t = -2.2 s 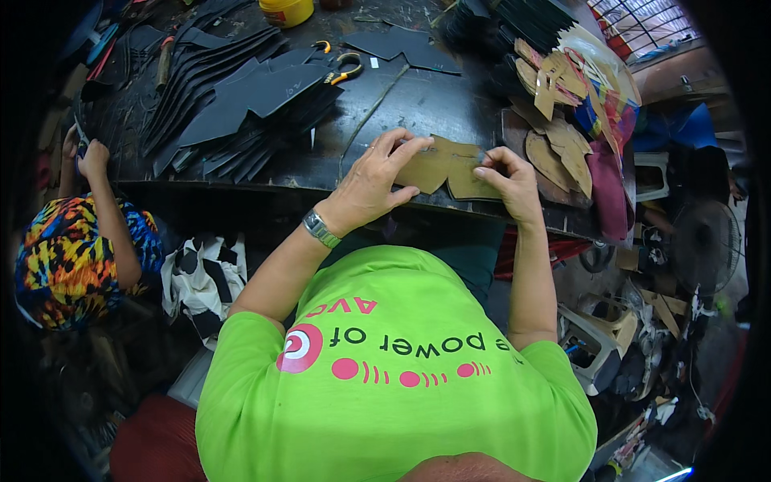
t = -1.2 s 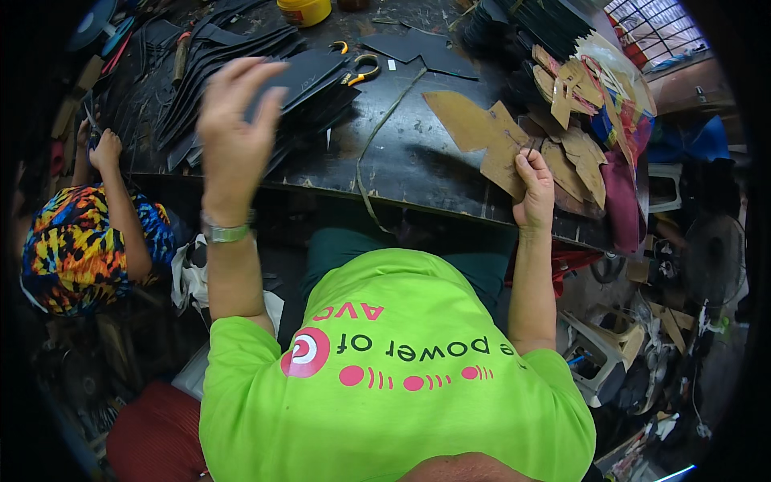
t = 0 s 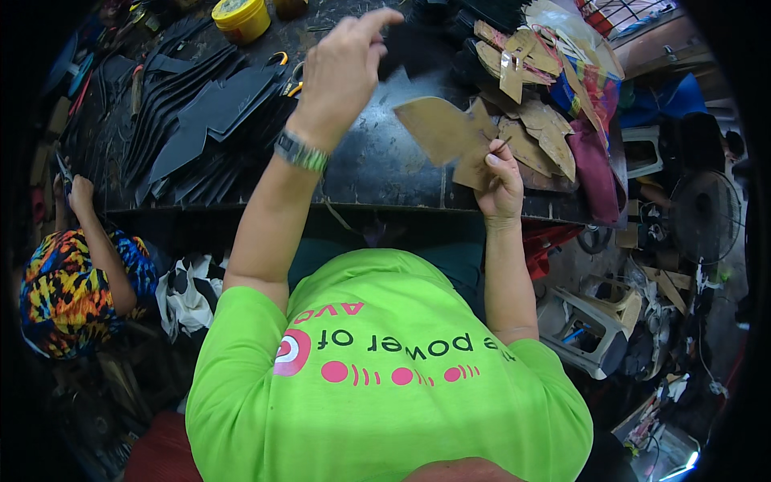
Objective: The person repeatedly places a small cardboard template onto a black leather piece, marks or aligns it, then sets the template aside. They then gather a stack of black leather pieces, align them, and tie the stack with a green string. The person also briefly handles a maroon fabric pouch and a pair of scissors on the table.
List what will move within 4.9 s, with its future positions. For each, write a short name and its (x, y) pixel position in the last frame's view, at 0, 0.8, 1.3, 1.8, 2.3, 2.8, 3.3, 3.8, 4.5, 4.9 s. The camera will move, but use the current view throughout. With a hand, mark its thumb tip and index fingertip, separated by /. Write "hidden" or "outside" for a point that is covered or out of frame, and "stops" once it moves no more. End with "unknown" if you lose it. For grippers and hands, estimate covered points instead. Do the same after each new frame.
brown cardboard template: (465, 137) (407, 160) (409, 159) (410, 159) (411, 159) (410, 157) (407, 156) (399, 156) (398, 156) (414, 156)
thin marking pen: (502, 145) (453, 154) (454, 151) (454, 143) (450, 152) (451, 141) (421, 145) (419, 136) (417, 126) (466, 151)
left hand: (379, 49)/(394, 16) (362, 189)/(371, 164) (375, 188)/(381, 164) (376, 188)/(389, 163) (379, 187)/(393, 164) stops
right hand: (488, 160)/(488, 145) (442, 160)/(444, 152) (446, 155)/(449, 151) (443, 156)/(449, 153) (454, 151)/(455, 148) (448, 140)/(444, 132) (429, 140)/(427, 136) (406, 143)/(406, 141) (402, 135)/(401, 132) (453, 162)/(456, 141)

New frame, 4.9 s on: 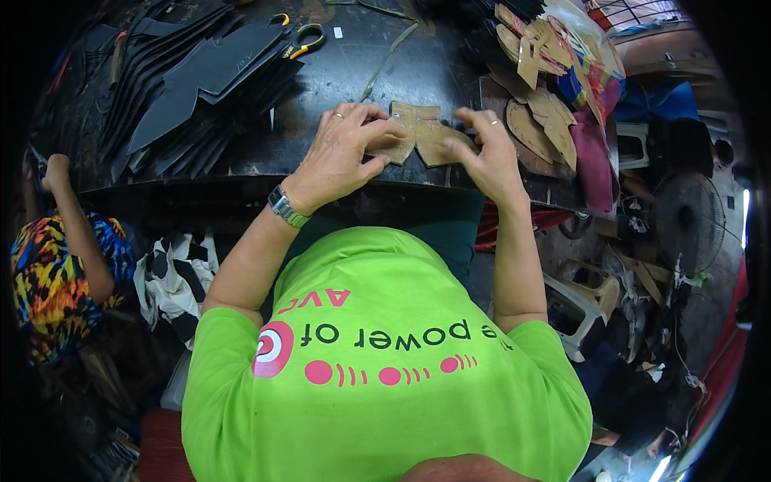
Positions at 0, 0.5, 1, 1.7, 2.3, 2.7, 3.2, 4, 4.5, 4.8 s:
brown cardboard template: (417, 131) (442, 119) (458, 99) (394, 114) (518, 154) (556, 132) (552, 122) stops
black leather piece: hidden (410, 139) (264, 52) (223, 62) stops
thin marking pen: (470, 130) hidden hidden (444, 113) hidden hidden hidden (639, 192) (622, 197) hidden
left hand: (381, 159)/(398, 134) (378, 140)/(384, 87) (168, 90)/(168, 57) (153, 104)/(148, 90) (162, 102)/(156, 88) (159, 107)/(151, 87) (154, 109)/(149, 87) (359, 159)/(370, 141) stops
right hand: (456, 140)/(460, 119) (480, 134)/(481, 128) (488, 127)/(488, 114) (433, 126)/(444, 110) (573, 167)/(575, 152) (585, 159)/(588, 152) (557, 136)/(556, 126) (637, 183)/(655, 184) (629, 198)/(628, 195) (615, 195)/(616, 197)

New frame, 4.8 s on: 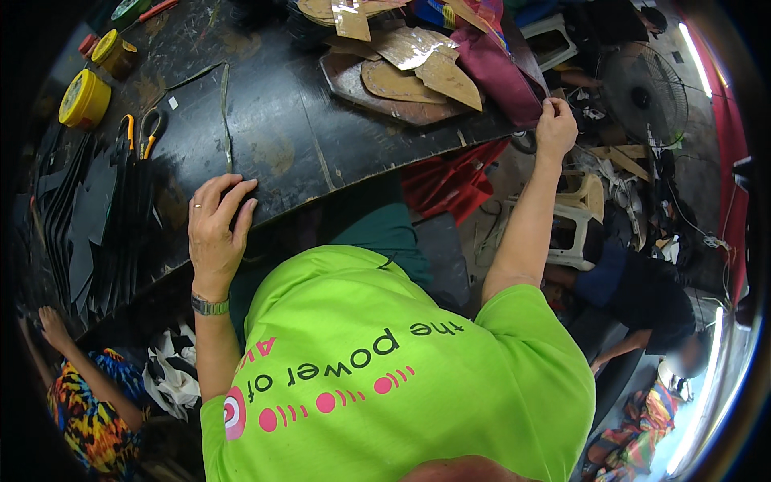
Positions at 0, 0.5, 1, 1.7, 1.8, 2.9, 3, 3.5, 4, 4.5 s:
green string: (225, 120) (225, 120) (225, 120) (225, 120) (225, 121) (305, 249) (299, 262) (332, 218) (418, 147) (446, 148)
left hand: (249, 202)/(248, 182) (249, 201)/(248, 181) (249, 201)/(248, 181) (250, 198)/(240, 170) (248, 197)/(241, 171) (233, 276)/(235, 264) (220, 284)/(219, 277) (221, 237)/(219, 232) (311, 158)/(307, 152) (366, 158)/(357, 152)
right hand: (547, 99)/(548, 100) (579, 106)/(579, 110) (553, 101)/(552, 103) (548, 100)/(553, 103) (555, 100)/(567, 105) (382, 217)/(379, 216) (388, 235)/(393, 234) (441, 183)/(449, 190) (524, 121)/(531, 124) (520, 103)/(547, 78)

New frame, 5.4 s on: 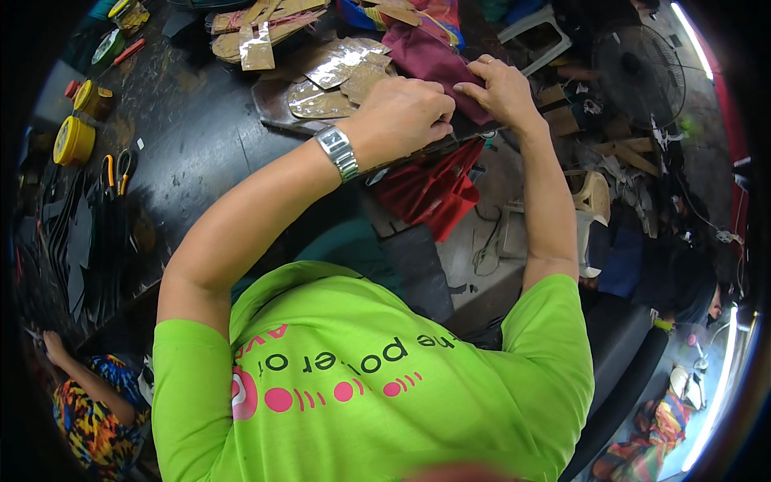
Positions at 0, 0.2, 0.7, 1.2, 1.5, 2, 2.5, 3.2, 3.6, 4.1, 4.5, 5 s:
green string: (464, 135) (446, 124) (405, 101) (361, 81) (334, 70) (334, 70) (334, 70) hidden hidden hidden hidden hidden
maroon fabric pouch: (438, 70) (442, 67) (527, 87) (466, 95) (466, 95) (434, 101) stops
stack of green-backed black leather pieces: hidden hidden hidden hidden hidden (84, 254) (84, 254) (84, 254) (84, 250) (82, 229) (75, 202) (100, 119)
left hand: (447, 128)/(439, 118) (442, 117)/(432, 108) (444, 48)/(434, 42) (433, 69)/(423, 51) (351, 178)/(352, 158) (235, 306)/(233, 285) (76, 320)/(62, 314) (105, 282)/(67, 305) (108, 281)/(68, 293) (103, 282)/(66, 293) (105, 280)/(84, 272) (105, 284)/(93, 276)
right hand: (457, 88)/(468, 73) (466, 86)/(476, 75) (528, 98)/(545, 103) (450, 80)/(475, 93) (476, 75)/(494, 82) (309, 89)/(310, 78) (93, 197)/(95, 158) (125, 214)/(84, 211) (121, 212)/(88, 207) (105, 208)/(97, 193) (98, 188)/(104, 176) (123, 130)/(123, 120)

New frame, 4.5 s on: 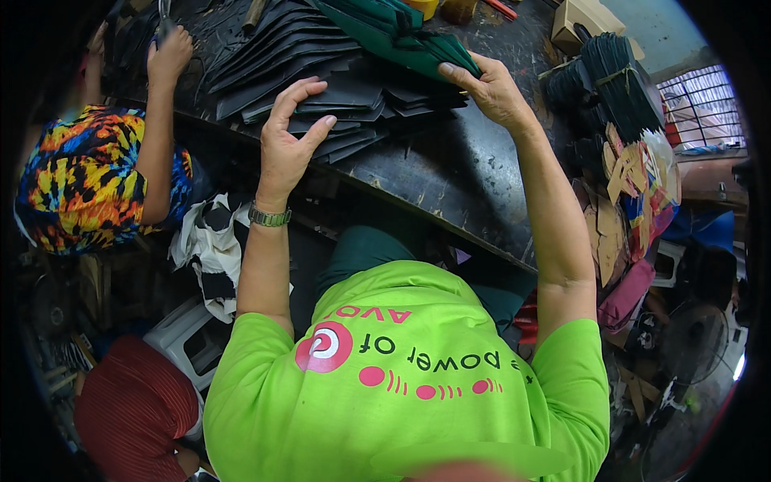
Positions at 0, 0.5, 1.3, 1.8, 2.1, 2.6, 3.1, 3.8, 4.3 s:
stack of green-backed black leather pieces: (395, 36) (511, 48) (532, 140) (521, 141) (524, 139) (545, 143) (549, 157) (540, 171) (516, 166)
black leather piece: hidden hidden hidden hidden hidden (516, 156) (518, 160) (502, 170) hidden
left hand: (332, 119)/(320, 82) (324, 120)/(321, 98) (315, 115)/(314, 89) (470, 210)/(486, 184) (510, 174)/(493, 132) (509, 149)/(484, 123) (514, 152)/(507, 153) (497, 165)/(503, 157) (498, 166)/(505, 157)
right hand: (437, 68)/(432, 62) (518, 87)/(511, 73) (545, 182)/(548, 163) (543, 183)/(550, 157) (523, 187)/(541, 158) (547, 190)/(551, 172) (546, 205)/(543, 190) (538, 218)/(539, 200) (518, 223)/(531, 200)

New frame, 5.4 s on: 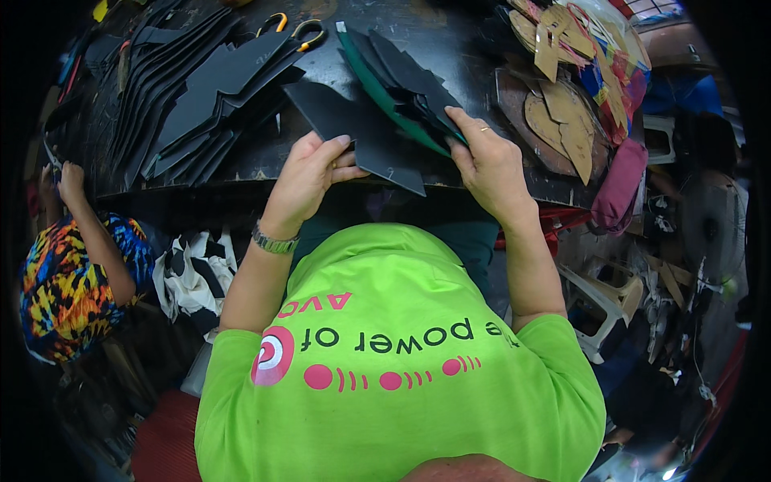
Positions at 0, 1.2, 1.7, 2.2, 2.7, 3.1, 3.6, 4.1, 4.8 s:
stack of green-backed black leather pieces: (404, 87) (379, 98) (410, 85) (411, 79) (425, 103) (427, 109) (428, 102) (361, 92) (361, 92)
black leather piece: (355, 135) (350, 123) (373, 166) (414, 65) hidden hidden hidden hidden hidden
left hand: (343, 136)/(358, 131) (364, 132)/(379, 138) (346, 168)/(359, 177) (392, 127)/(371, 104) (394, 126)/(400, 55) (402, 132)/(407, 55) (382, 136)/(375, 71) (211, 127)/(190, 96) (189, 111)/(185, 92)
right hand: (450, 141)/(453, 112) (430, 163)/(421, 121) (463, 149)/(452, 100) (449, 98)/(468, 53) (436, 127)/(468, 58) (443, 136)/(460, 62) (442, 106)/(453, 57) (311, 56)/(291, 28) (287, 28)/(278, 20)

